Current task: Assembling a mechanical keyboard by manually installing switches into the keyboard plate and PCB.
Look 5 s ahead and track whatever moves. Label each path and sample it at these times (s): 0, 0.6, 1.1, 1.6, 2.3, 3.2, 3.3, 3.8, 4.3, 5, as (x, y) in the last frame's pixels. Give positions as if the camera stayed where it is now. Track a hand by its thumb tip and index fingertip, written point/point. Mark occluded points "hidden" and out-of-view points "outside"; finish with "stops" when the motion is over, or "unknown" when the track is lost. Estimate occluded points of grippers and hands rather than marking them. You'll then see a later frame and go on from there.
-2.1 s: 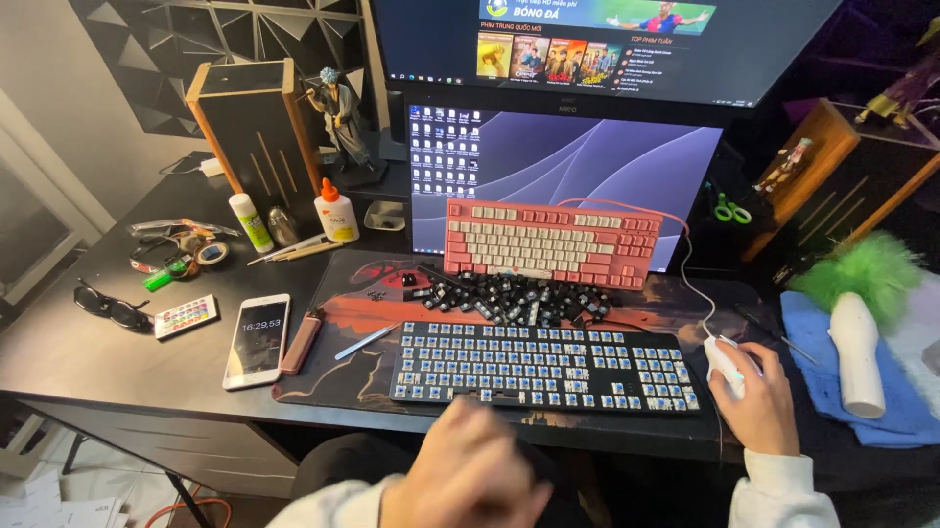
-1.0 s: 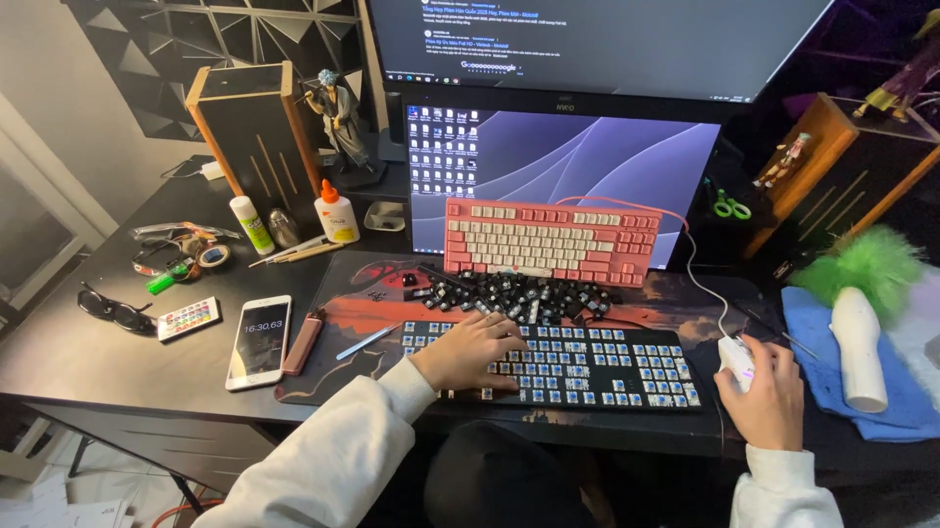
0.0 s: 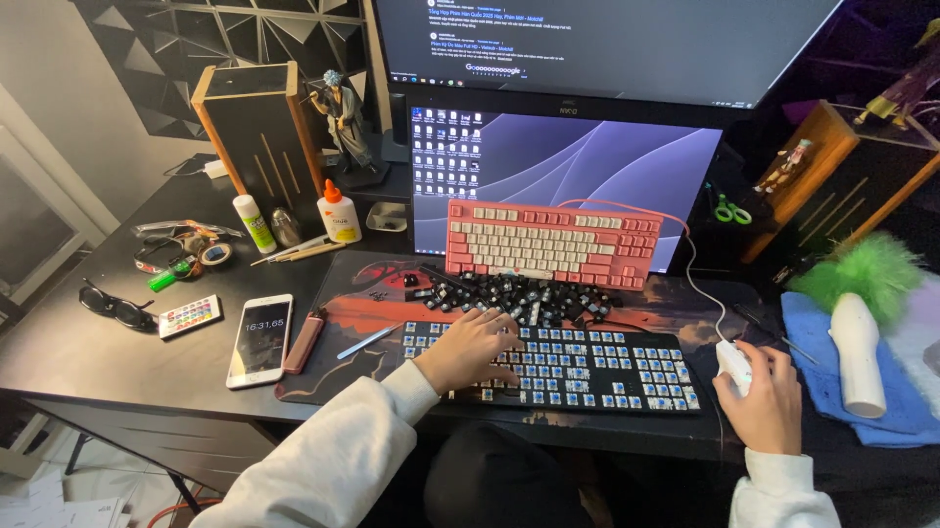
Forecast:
right hand: (727, 376)/(738, 344) (728, 376)/(731, 346) (726, 374)/(729, 344) (726, 374)/(728, 346) (726, 374)/(728, 345) (726, 375)/(728, 346) (724, 375)/(725, 346) (716, 375)/(716, 344) (716, 375)/(716, 345) (720, 376)/(730, 343)

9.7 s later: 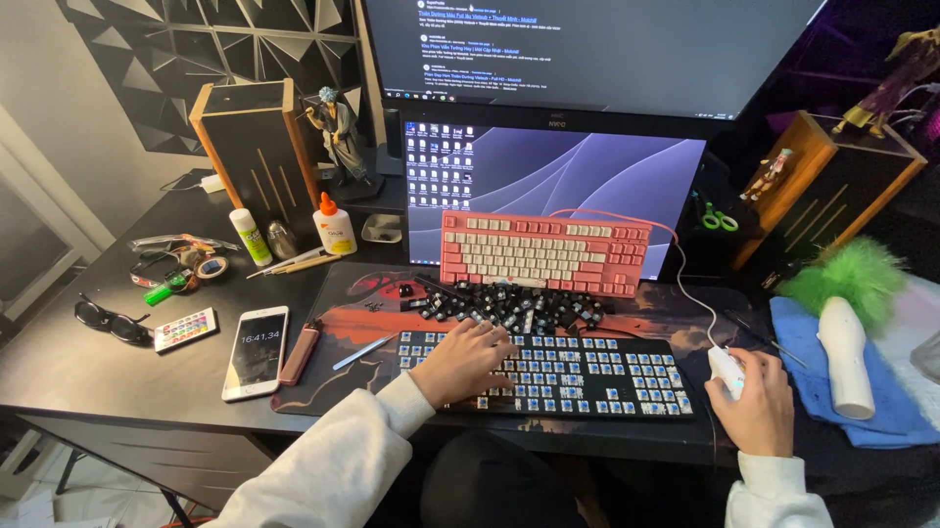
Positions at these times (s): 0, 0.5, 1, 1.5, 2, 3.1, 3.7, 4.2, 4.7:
left hand: (513, 386)/(515, 350) (510, 388)/(514, 352) (508, 393)/(512, 352) (496, 391)/(511, 353) stops

